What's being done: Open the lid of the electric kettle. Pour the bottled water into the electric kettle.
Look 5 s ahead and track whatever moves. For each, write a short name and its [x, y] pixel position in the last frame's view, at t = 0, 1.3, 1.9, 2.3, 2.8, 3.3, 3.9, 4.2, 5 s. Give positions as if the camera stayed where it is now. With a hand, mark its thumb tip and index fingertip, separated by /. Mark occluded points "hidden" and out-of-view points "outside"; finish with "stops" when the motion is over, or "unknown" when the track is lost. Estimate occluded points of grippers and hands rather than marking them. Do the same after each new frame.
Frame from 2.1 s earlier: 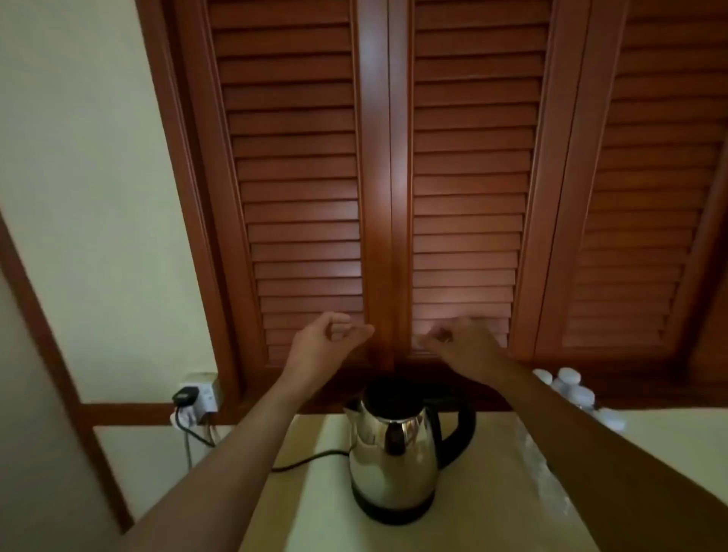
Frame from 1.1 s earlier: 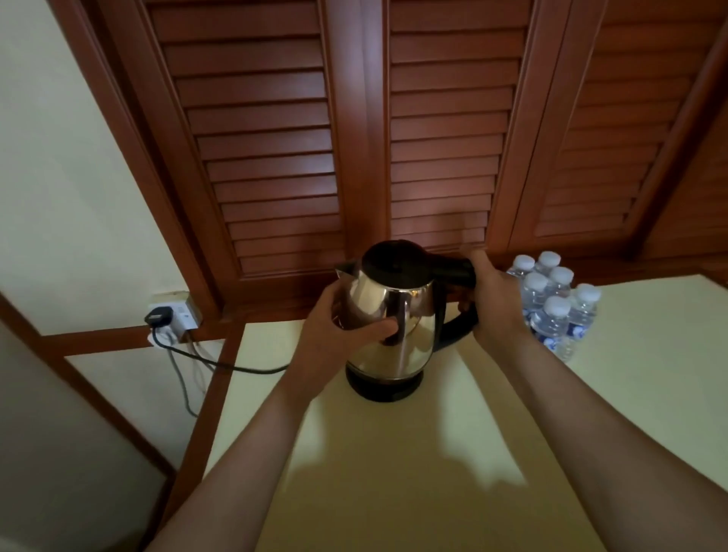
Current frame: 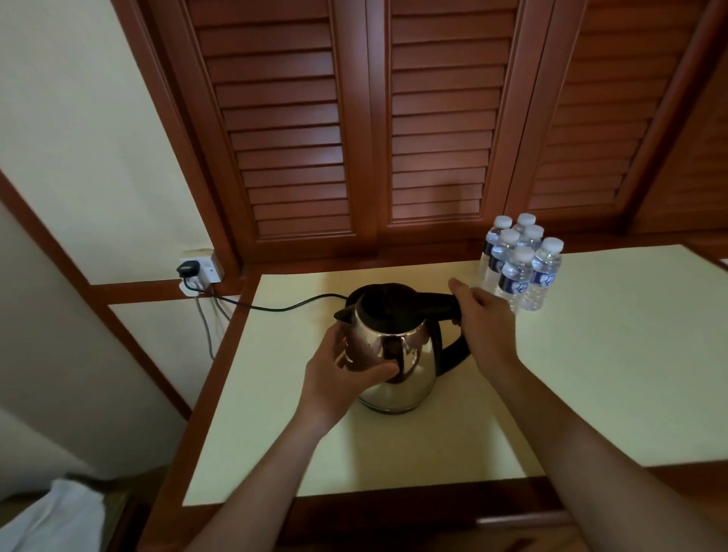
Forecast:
small water bottle with blue label: [514, 279] [514, 279] [514, 279] [521, 285] [546, 318] [511, 367] [372, 390] [374, 390] [347, 372]
left hand: [392, 371]/[364, 324] [388, 368]/[363, 322] [551, 383]/[510, 350] [556, 363]/[505, 333] [597, 334]/[542, 312] [539, 381]/[500, 364] [390, 405]/[365, 380] [392, 411]/[365, 379] [363, 394]/[338, 365]
right hand: [454, 280]/[450, 310] [463, 275]/[447, 291] [535, 262]/[530, 243] [526, 256]/[524, 250] [549, 290]/[543, 278] [503, 325]/[539, 322] [345, 345]/[381, 339] [351, 344]/[397, 344] [428, 416]/[441, 407]

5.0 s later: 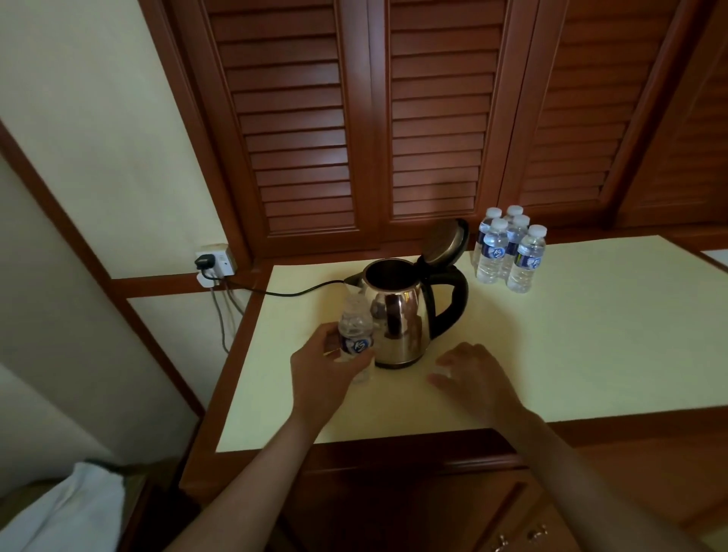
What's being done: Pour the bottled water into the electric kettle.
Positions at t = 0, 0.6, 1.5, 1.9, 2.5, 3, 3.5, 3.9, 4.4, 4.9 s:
small water bottle with blue label: [357, 337] [332, 277] [329, 267] [331, 266] [327, 262] [325, 259] [332, 258] [335, 252] [347, 236] [357, 231]
left hand: [373, 352]/[350, 329] [349, 296]/[332, 272] [327, 286]/[326, 249] [326, 283]/[326, 245] [321, 278]/[324, 243] [320, 275]/[325, 238] [321, 275]/[328, 239] [320, 266]/[332, 233] [333, 240]/[348, 215] [352, 236]/[372, 221]
right hand: [428, 377]/[440, 372] [440, 363]/[439, 365] stops

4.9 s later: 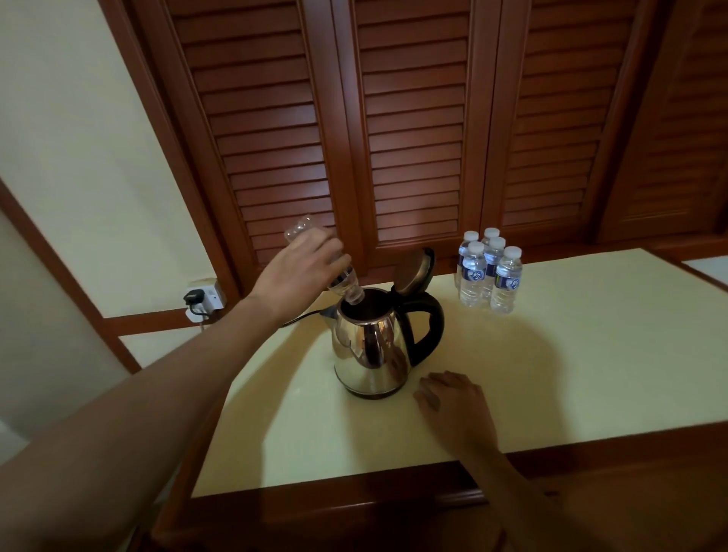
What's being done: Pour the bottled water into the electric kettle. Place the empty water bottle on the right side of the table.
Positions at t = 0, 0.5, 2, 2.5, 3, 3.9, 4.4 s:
small water bottle with blue label: [329, 264] [303, 330] [332, 410] [436, 404] [618, 346] [621, 264] [596, 240]
left hand: [322, 270]/[341, 254] [320, 348]/[297, 323] [345, 429]/[331, 404] [455, 423]/[435, 393] [631, 363]/[605, 351] [618, 306]/[571, 288] [610, 292]/[571, 275]
right hand: [423, 392]/[422, 387] [420, 396]/[433, 396] [307, 384]/[324, 376] [422, 366]/[452, 369] [631, 307]/[662, 314] [620, 257]/[630, 247] [595, 237]/[606, 227]

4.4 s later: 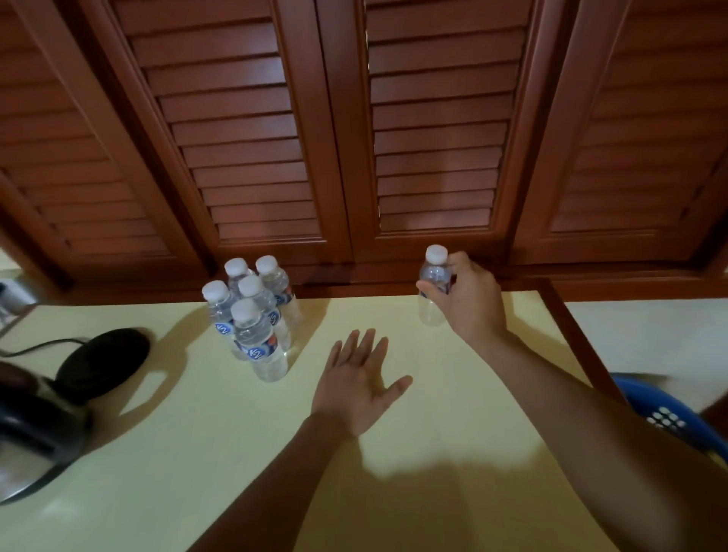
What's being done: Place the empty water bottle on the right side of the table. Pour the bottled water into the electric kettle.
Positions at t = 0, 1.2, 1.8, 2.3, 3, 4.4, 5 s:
small water bottle with blue label: [260, 343] [259, 346] [184, 481] outside outside outside outside
left hand: [406, 378]/[386, 334] [249, 460]/[230, 399] outside/[157, 517] outside outside outside outside
right hand: [421, 284]/[447, 269] [223, 327]/[239, 305] [91, 482]/[125, 450] outside outside [8, 540]/[53, 514] outside/[34, 530]

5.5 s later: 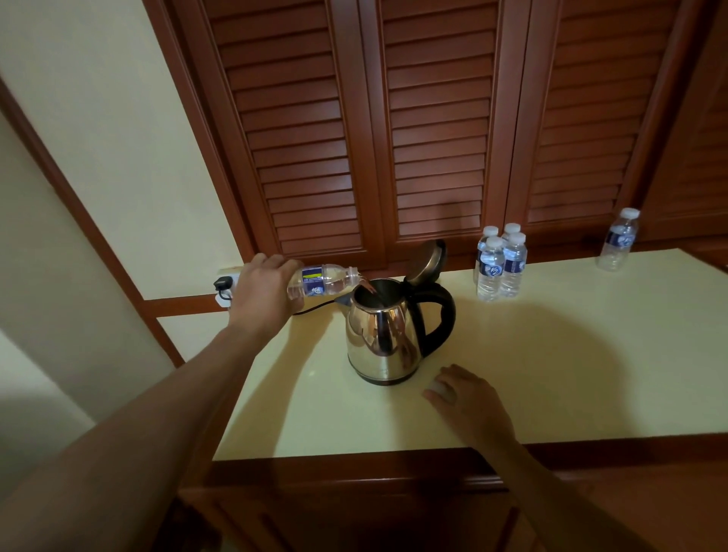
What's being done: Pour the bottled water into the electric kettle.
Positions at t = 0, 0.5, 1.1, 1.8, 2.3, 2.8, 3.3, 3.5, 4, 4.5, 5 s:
small water bottle with blue label: [315, 281] [315, 281] [320, 279] [339, 267] [321, 287] [340, 359] [339, 372] [339, 376] stops
left hand: [298, 300]/[297, 267] [298, 300]/[298, 268] [297, 298]/[301, 266] [316, 263]/[330, 240] [327, 309]/[307, 287] [360, 382]/[342, 365] [357, 400]/[341, 386] [355, 402]/[340, 386] stops
right hand: [427, 392]/[437, 387] [428, 393]/[437, 387] [428, 391]/[436, 381] [428, 391]/[436, 377] [427, 390]/[436, 378] [430, 387]/[442, 385] [333, 338]/[341, 322] [325, 346]/[324, 328] [331, 354]/[328, 348] [320, 348]/[338, 343] [316, 358]/[331, 341]

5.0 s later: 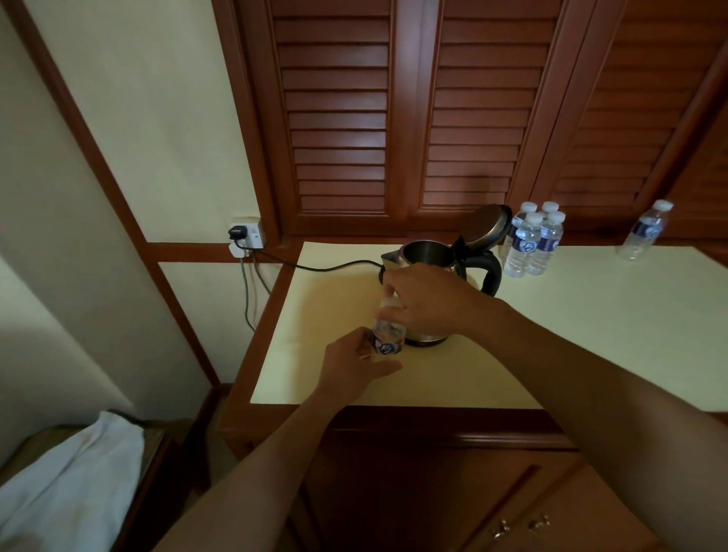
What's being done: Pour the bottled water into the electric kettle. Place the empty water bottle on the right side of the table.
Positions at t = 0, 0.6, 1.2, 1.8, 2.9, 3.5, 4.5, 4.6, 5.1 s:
small water bottle with blue label: [389, 336] [446, 325] [664, 279] [637, 242] [626, 228] stops
small water bottle with blue label: [546, 244] [546, 244] [546, 244] [546, 244] [546, 244] [546, 245] [573, 270] [574, 276] [516, 306]
left hand: [399, 363]/[381, 344] [457, 356]/[439, 341] [628, 326]/[595, 303] [631, 297]/[601, 275] [611, 294]/[588, 279] [568, 316]/[550, 294] [584, 307]/[549, 281] [599, 306]/[559, 276] [542, 326]/[514, 316]
right hand: [375, 311]/[387, 295] [436, 341]/[457, 316] [653, 285]/[670, 273] [633, 247]/[645, 240] [616, 235]/[623, 222] [560, 226]/[560, 212] [584, 236]/[604, 245] [592, 235]/[615, 245] [532, 252]/[555, 263]

